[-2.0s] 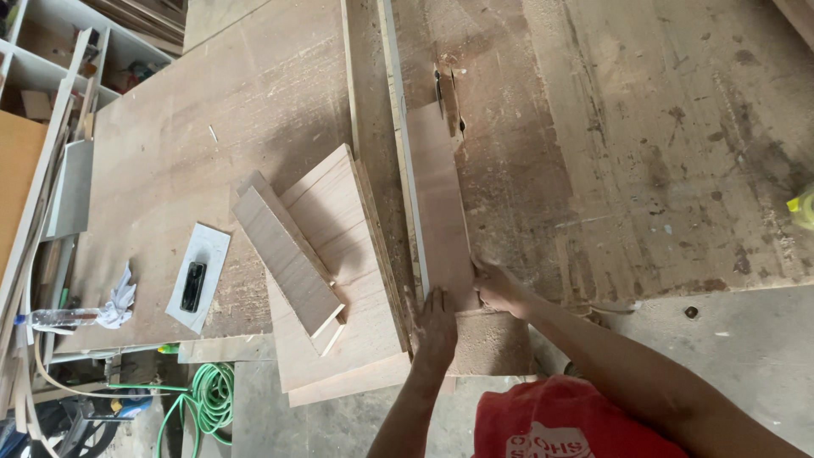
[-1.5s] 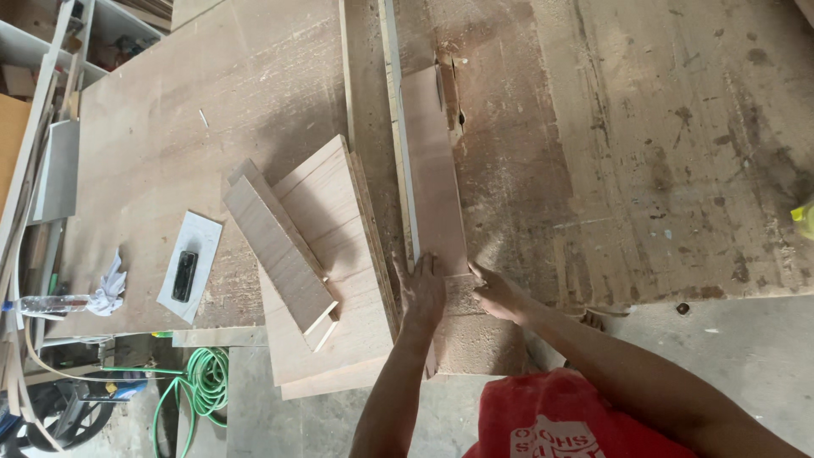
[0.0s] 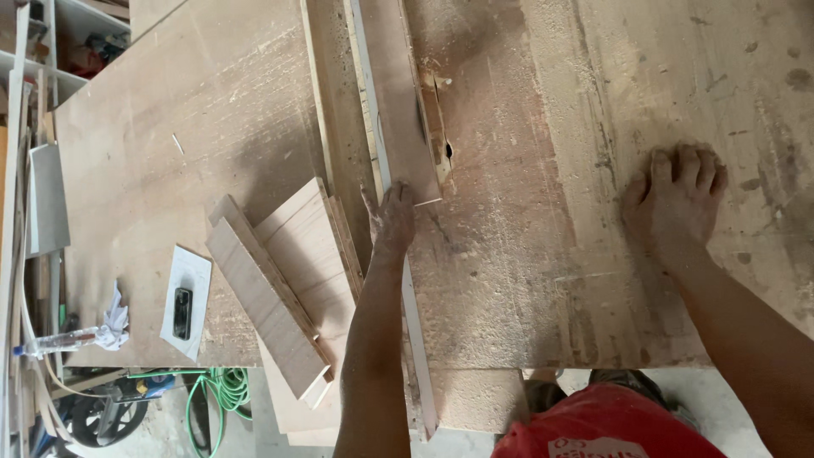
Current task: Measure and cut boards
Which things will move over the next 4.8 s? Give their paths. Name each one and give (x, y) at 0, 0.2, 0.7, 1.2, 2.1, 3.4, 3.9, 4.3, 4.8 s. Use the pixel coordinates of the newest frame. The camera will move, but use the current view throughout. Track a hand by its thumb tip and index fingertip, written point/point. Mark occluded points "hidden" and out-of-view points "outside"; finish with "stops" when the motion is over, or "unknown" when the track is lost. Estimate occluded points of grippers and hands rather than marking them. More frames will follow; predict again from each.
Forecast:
narrow plywood strip: (392, 92) (394, 75) (384, 45) (378, 41) outside (222, 132) (176, 388) (197, 401) (185, 416)
stack of plywood strips: (270, 299) (270, 299) (270, 299) (270, 299) (270, 299) (270, 299) (270, 299) (270, 299) (271, 259)
left hand: (406, 208)/(407, 182) (401, 194)/(403, 170) (394, 173)/(400, 146) (397, 159)/(399, 129) (389, 44)/(378, 44) (245, 178)/(246, 184) (258, 363)/(264, 370) (288, 346)/(282, 350) (303, 336)/(313, 337)
right hand: (641, 179)/(659, 157) (639, 181)/(658, 158) (638, 178)/(658, 157) (640, 177)/(659, 151) (636, 167)/(660, 141) (650, 176)/(673, 145) (550, 266)/(562, 234) (321, 367)/(311, 337) (316, 352)/(312, 315)

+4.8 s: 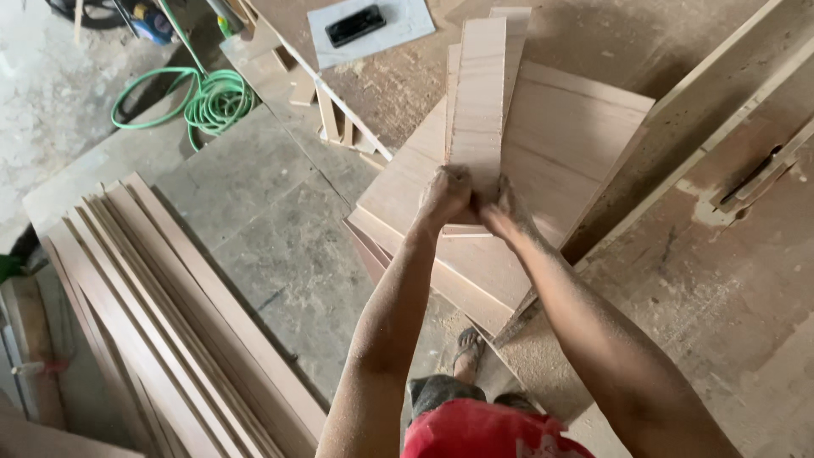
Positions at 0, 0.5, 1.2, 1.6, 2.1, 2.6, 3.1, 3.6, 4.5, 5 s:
narrow plywood strip: (478, 114) (476, 207) (318, 356) (375, 364) (356, 266) (348, 246) stops
stack of plywood strips: (506, 95) (433, 200) (304, 313) (370, 347) (354, 282) (323, 272) stops
wide plywood panel: (528, 178) (528, 178) (528, 178) (528, 178) (528, 178) (501, 178) (484, 206) (455, 252) (624, 429) (617, 416)
left hand: (478, 175)/(465, 183) (467, 296)/(445, 297) (338, 428)/(322, 422) (354, 383)/(349, 397) (334, 294)/(317, 294) (365, 219)/(353, 204) (346, 250)/(339, 262) (326, 332)/(338, 308) (487, 424)/(489, 409) (477, 423)/(482, 416)
right hand: (478, 198)/(501, 172) (478, 322)/(509, 284) outside/(424, 433) (442, 422)/(447, 406) (447, 411)/(456, 401) (485, 314)/(521, 302) (514, 355)/(519, 345) (551, 341)/(544, 352) unknown

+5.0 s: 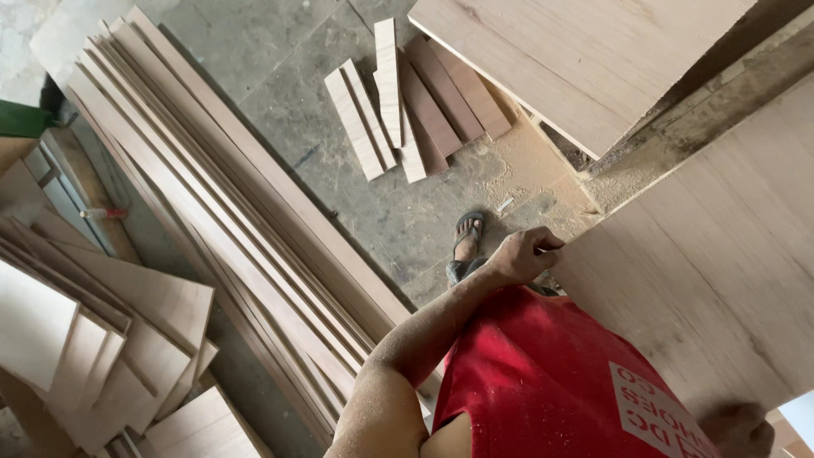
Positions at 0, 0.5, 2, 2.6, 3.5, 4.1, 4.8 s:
wide plywood panel: (706, 261) (703, 259) (766, 259) (796, 201) outside outside outside
left hand: (556, 256)/(561, 250) (448, 217)/(412, 209) (559, 252)/(563, 236) (572, 202)/(563, 193) (604, 202)/(637, 181) (651, 163)/(673, 150) (718, 126)/(728, 118)
right hand: (764, 410)/(735, 416) (759, 406)/(744, 411) (772, 402)/(731, 403) (808, 346)/outside (698, 346)/(772, 330) (739, 310)/(807, 289) (780, 270)/outside

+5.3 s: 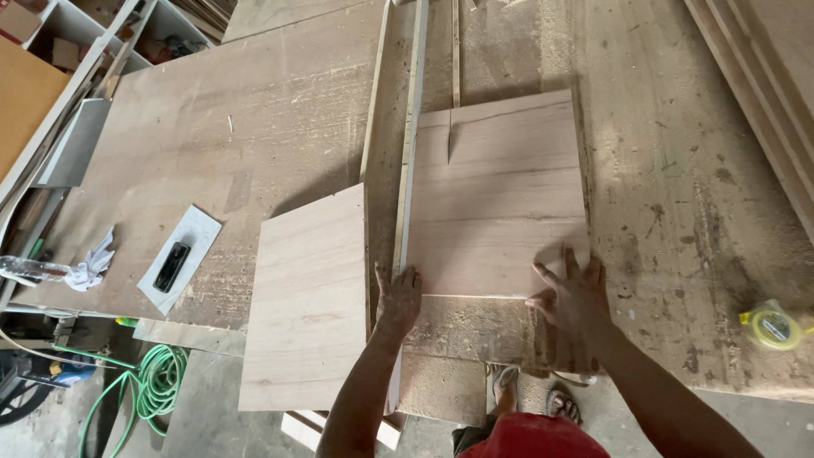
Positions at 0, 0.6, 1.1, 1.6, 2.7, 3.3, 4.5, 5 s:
wide plywood panel: (496, 197) (499, 161) (501, 125) (499, 98) (508, 77) (532, 70) (546, 99) (572, 150)
narrow cross-grain plywood strip: hidden hidden hidden hidden (438, 79) (439, 52) (328, 116) (311, 251)
left hand: (415, 289)/(418, 277) (416, 253)/(421, 239) (426, 215)/(423, 203) (423, 178)/(425, 169) (422, 156)/(426, 144) (421, 116)/(426, 106) (298, 166)/(303, 176) (296, 309)/(302, 329)
right hand: (529, 303)/(536, 266) (529, 259)/(536, 224) (527, 212)/(533, 182) (523, 173)/(529, 142) (523, 149)/(529, 121) (582, 118)/(581, 103) (562, 118)/(598, 101) (588, 235)/(627, 220)

